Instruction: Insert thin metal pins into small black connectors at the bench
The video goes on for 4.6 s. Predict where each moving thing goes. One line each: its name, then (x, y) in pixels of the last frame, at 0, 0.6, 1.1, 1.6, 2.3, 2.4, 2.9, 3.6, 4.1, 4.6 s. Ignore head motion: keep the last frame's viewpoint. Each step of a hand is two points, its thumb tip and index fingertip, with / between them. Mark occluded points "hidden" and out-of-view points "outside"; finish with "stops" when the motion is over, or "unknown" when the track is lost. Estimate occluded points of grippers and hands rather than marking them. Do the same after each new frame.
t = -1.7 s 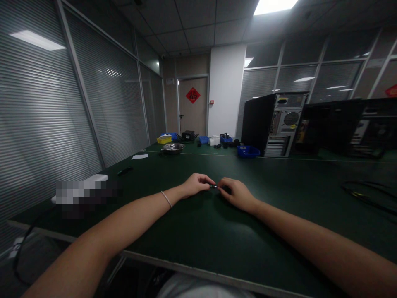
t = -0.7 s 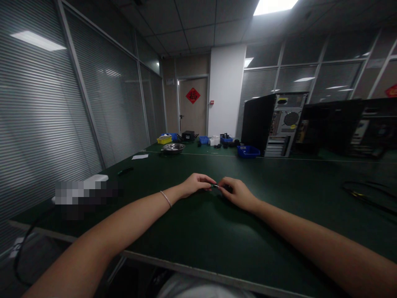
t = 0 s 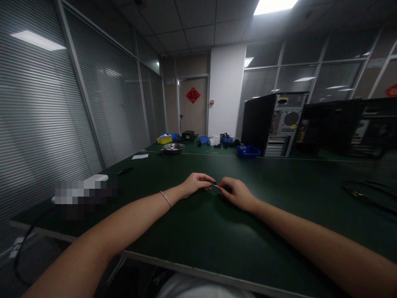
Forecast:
small black connector: (213, 183) (213, 183) (213, 183) (213, 183) (213, 184) (213, 183) (211, 182) (211, 175) (212, 177) (212, 178)
left hand: (212, 185)/(216, 182) (212, 185)/(216, 181) (212, 185)/(216, 182) (213, 185)/(216, 182) (212, 186)/(216, 182) (212, 186)/(216, 182) (210, 180)/(210, 174) (211, 179)/(213, 177) (212, 179)/(214, 182) (213, 179)/(214, 182)

